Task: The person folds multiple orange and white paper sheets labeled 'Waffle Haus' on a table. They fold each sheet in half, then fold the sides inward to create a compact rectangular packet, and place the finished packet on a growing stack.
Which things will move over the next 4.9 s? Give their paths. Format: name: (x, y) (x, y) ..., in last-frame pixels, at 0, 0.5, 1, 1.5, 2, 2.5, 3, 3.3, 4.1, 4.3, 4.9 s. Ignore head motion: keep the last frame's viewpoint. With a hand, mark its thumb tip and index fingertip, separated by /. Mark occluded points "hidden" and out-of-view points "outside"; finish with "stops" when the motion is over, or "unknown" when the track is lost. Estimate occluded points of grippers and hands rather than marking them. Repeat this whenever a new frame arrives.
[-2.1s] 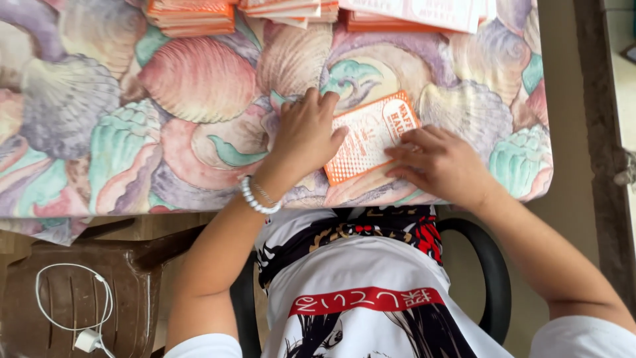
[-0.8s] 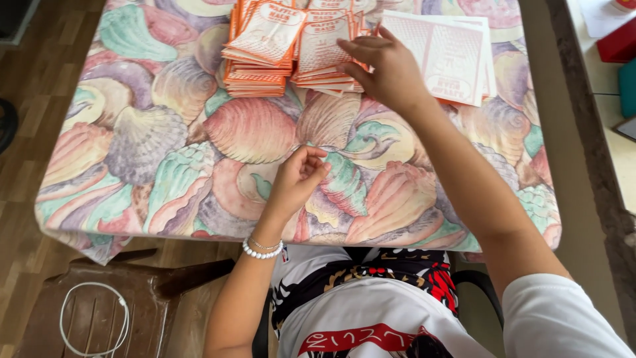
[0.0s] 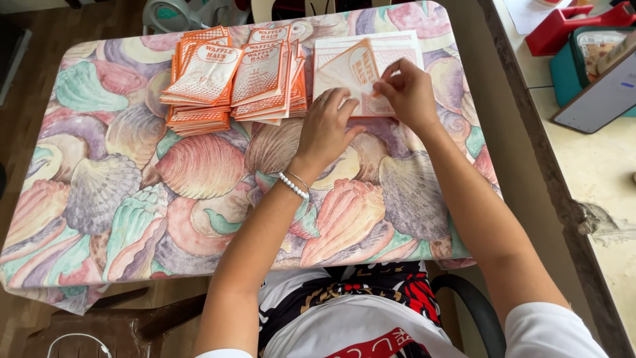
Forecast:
bunch of unfolded Waffle Haus paper sheets: (360, 78) (387, 82) (376, 76) (373, 88) (392, 149) (325, 215) (316, 220) (306, 231) (304, 224) (297, 230) (296, 225)
left hand: (361, 128)/(356, 102) (353, 103)/(353, 106) (361, 110)/(352, 122) (362, 112)/(352, 89) (262, 136)/(324, 147) (310, 201)/(308, 188) (279, 199)/(280, 198) (278, 204)/(272, 190) (274, 197)/(275, 188) stops
right hand: (371, 88)/(381, 83) (378, 107)/(376, 103) (384, 90)/(382, 91) (381, 105)/(382, 109) (354, 199)/(337, 190) (369, 211)/(439, 138) (371, 198)/(394, 163) (363, 201)/(393, 155) (380, 182)/(397, 146) (378, 185)/(406, 138) (378, 185)/(409, 140)

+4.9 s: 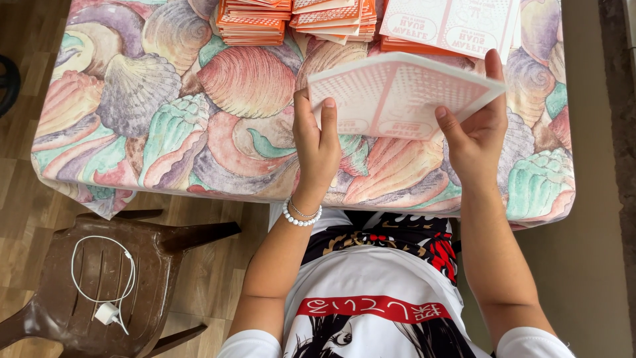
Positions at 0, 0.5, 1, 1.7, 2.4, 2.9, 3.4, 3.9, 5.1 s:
bunch of unfolded Waffle Haus paper sheets: (391, 95) (391, 98) (391, 101) (370, 152) (392, 152) stops
left hand: (327, 101)/(325, 88) (323, 102)/(323, 90) (323, 104)/(324, 96) (329, 155)/(332, 157) (332, 109)/(343, 107) (336, 116)/(343, 112) (339, 115)/(332, 124) (339, 112)/(336, 118) (343, 113)/(342, 115)
right hand: (442, 108)/(491, 58) (444, 106)/(491, 60) (455, 97)/(554, 50) (387, 101)/(384, 115) (367, 108)/(364, 104) (370, 113)/(371, 112) (372, 121)/(358, 115) (372, 121)/(356, 114) (361, 119)/(380, 120)

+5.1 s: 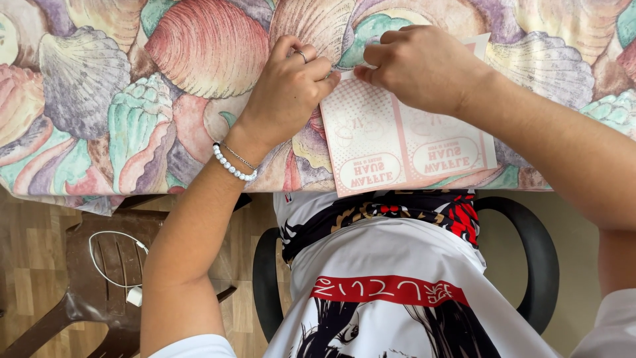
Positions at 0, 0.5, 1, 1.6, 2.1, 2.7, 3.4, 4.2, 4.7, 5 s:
left hand: (336, 74)/(335, 77) (332, 74)/(334, 74) (307, 80)/(307, 71) (336, 107)/(355, 74) (348, 103)/(362, 69) (345, 102)/(377, 65) (357, 98)/(385, 61) (381, 95)/(396, 54) (380, 87)/(396, 58) (390, 87)/(398, 63)
right hand: (361, 77)/(385, 75) (365, 77)/(372, 75) (368, 79)/(364, 72) (381, 73)/(397, 81) (404, 59)/(419, 62) (415, 65)/(420, 66) (411, 61)/(433, 76) (442, 48)/(457, 69) (431, 62)/(418, 56) (433, 50)/(449, 56)

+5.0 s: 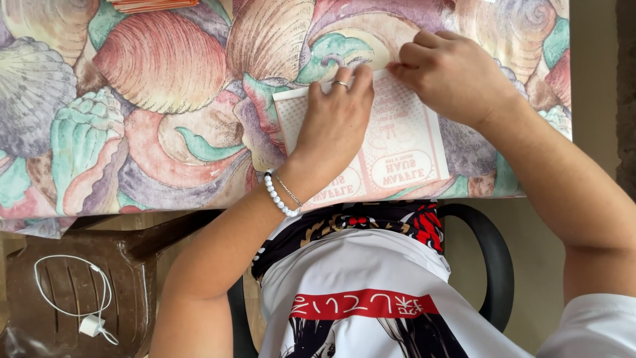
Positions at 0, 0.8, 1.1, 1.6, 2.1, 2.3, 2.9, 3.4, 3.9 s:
bunch of unfolded Waffle Haus paper sheets: (363, 134) (364, 138) (364, 139) (363, 138) (400, 78) (365, 84) (376, 114) (360, 137) (344, 135)
left hand: (355, 103)/(362, 80) (360, 107)/(377, 72) (362, 109)/(380, 73) (368, 77)/(383, 65) (328, 67)/(313, 72) (316, 100)/(292, 84) (294, 119)/(296, 151) (293, 126)/(296, 154) (291, 141)/(303, 156)
right hand: (393, 68)/(408, 74) (405, 74)/(421, 81) (422, 75)/(401, 70) (495, 86)/(471, 39) (463, 141)/outside (393, 87)/outside (362, 100)/(395, 6) (270, 71)/(275, 64) (264, 96)/(269, 94)

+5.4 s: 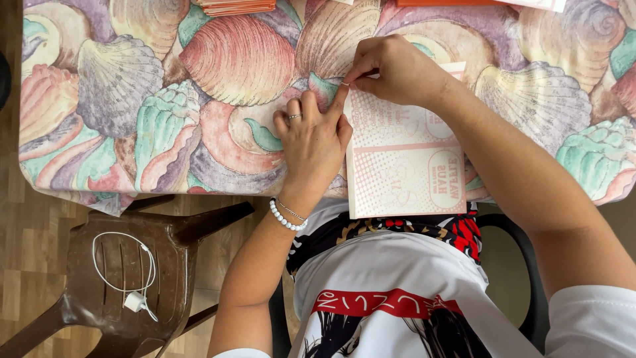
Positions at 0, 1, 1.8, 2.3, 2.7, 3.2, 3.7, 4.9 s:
bunch of unfolded Waffle Haus paper sheets: (405, 145) (394, 149) (402, 170) (395, 166) (384, 166) (393, 188) (390, 147) (396, 140)
left hand: (340, 117)/(347, 84) (344, 94)/(350, 79) (333, 114)/(345, 125) (329, 117)/(344, 121) (316, 126)/(337, 114) (322, 134)/(335, 153) (334, 113)/(336, 96) (339, 109)/(327, 84)
right hand: (351, 84)/(343, 85) (360, 79)/(347, 70) (373, 98)/(376, 97) (371, 92)/(379, 100) (370, 113)/(359, 109) (362, 111)/(365, 111) (347, 80)/(346, 78) (345, 89)/(345, 93)

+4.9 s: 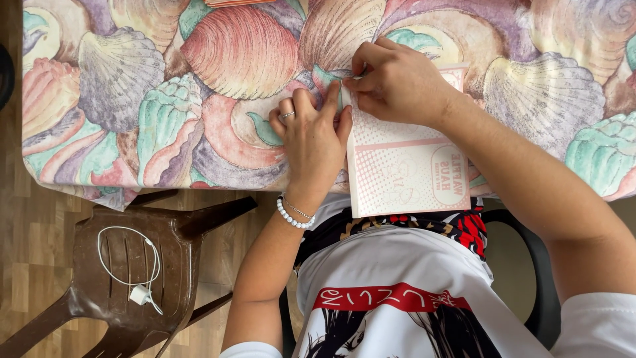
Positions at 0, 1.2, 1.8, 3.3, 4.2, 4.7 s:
bunch of unfolded Waffle Haus paper sheets: (407, 142) (404, 145) (396, 148) (387, 148) stops
left hand: (348, 110)/(336, 83) (344, 108)/(340, 83) (340, 108)/(338, 113) (352, 109)/(374, 76) (353, 108)/(381, 76) (354, 109)/(380, 79)
right hand: (355, 88)/(354, 93) (368, 85)/(379, 90) (399, 81)/(409, 90) (421, 80)/(428, 81) (435, 82)/(441, 98) (427, 85)/(399, 76)

